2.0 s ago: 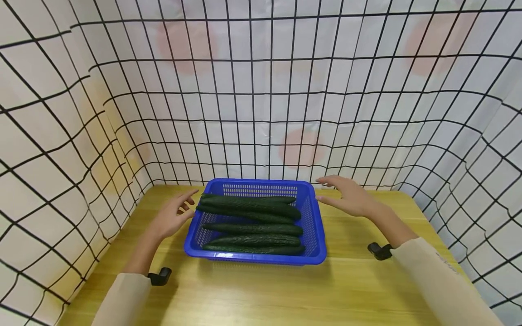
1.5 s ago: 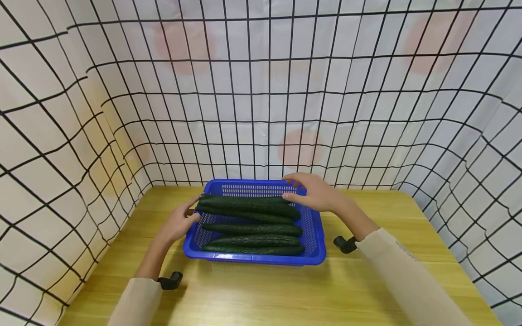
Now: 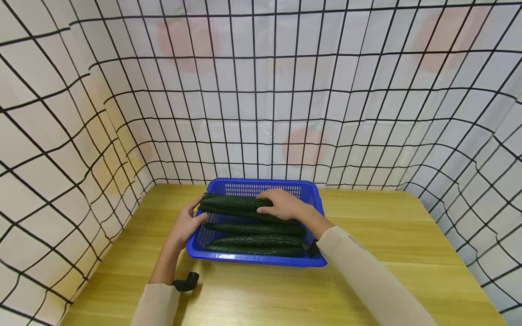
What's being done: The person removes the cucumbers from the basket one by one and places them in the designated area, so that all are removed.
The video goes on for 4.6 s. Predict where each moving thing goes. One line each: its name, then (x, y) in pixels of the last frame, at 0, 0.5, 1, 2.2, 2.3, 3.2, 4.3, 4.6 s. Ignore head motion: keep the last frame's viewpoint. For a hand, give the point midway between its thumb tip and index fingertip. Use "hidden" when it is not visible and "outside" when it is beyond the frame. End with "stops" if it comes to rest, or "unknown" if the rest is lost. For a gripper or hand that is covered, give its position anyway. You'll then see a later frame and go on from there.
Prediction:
dark green cucumber: (252, 205) (253, 203) (252, 196) (315, 188) (323, 188) (371, 196) (370, 209) (371, 206)
right hand: (260, 205) (260, 202) (261, 195) (322, 188) (329, 188) (375, 197) (366, 208) (366, 206)

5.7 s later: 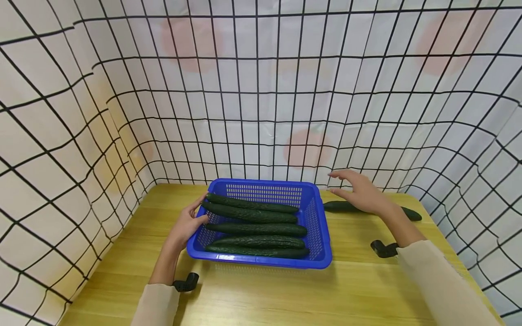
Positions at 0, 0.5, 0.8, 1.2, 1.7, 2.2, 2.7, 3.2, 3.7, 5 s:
dark green cucumber: (252, 205) (252, 205) (252, 205) (252, 205) (252, 205) (252, 205) (252, 205) (252, 205) (255, 202) (283, 185)
right hand: (333, 182) (301, 179) (285, 180) (269, 184) (261, 193) (257, 201) (256, 204) (254, 205) (255, 202) (279, 185)

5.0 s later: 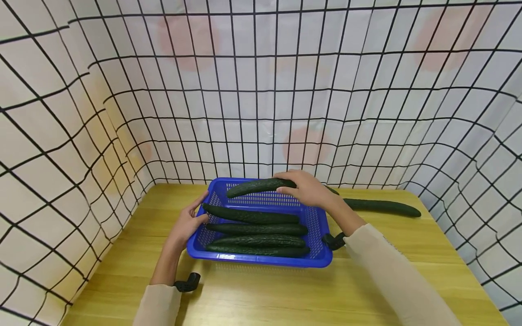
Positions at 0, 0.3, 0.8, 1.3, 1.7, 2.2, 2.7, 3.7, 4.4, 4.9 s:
dark green cucumber: (282, 184) (305, 184) (340, 187) (372, 191) (385, 201) (380, 212) (378, 216) stops
right hand: (279, 183) (301, 184) (337, 186) (370, 191) (383, 200) (372, 211) (366, 213) (354, 197) (318, 179) (289, 178)

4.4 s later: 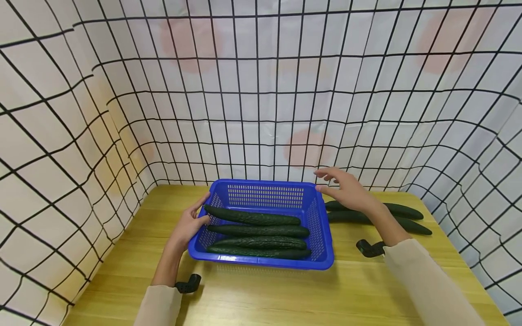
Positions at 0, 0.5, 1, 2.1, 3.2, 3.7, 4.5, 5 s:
dark green cucumber: (252, 218) (252, 218) (252, 218) (252, 218) (254, 215) (258, 207) (276, 193) (301, 194)
right hand: (319, 180) (290, 179) (270, 188) (260, 213) (259, 213) (263, 204) (282, 193) (306, 193)

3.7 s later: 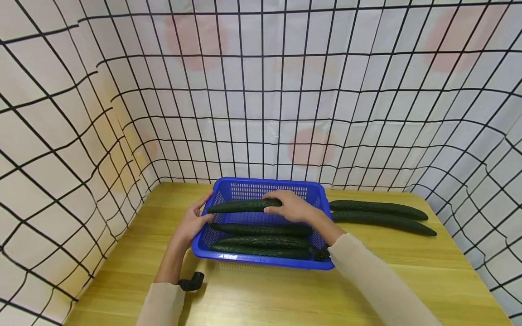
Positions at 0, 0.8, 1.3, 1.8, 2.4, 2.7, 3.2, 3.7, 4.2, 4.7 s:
dark green cucumber: (261, 206) (279, 193) (305, 193) (337, 198) (372, 203) (390, 208) (400, 222) (390, 229) (385, 228) (384, 229)
right hand: (267, 203) (285, 192) (309, 193) (337, 197) (371, 203) (388, 208) (397, 221) (386, 227) (381, 228) (380, 226)

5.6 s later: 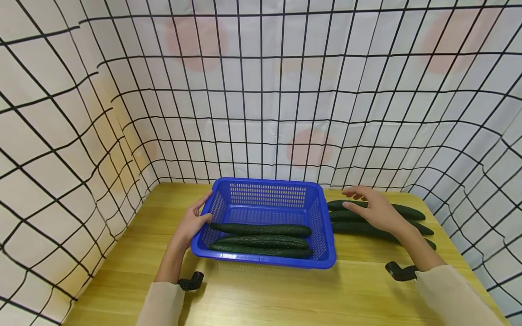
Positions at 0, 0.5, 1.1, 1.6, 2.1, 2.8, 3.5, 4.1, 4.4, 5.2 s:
dark green cucumber: (261, 230) (261, 230) (261, 230) (261, 230) (261, 230) (261, 230) (260, 230) (260, 219) (263, 211) (269, 196)
right hand: (346, 198) (320, 192) (288, 190) (271, 197) (264, 208) (263, 222) (265, 230) (265, 219) (265, 211) (275, 195)

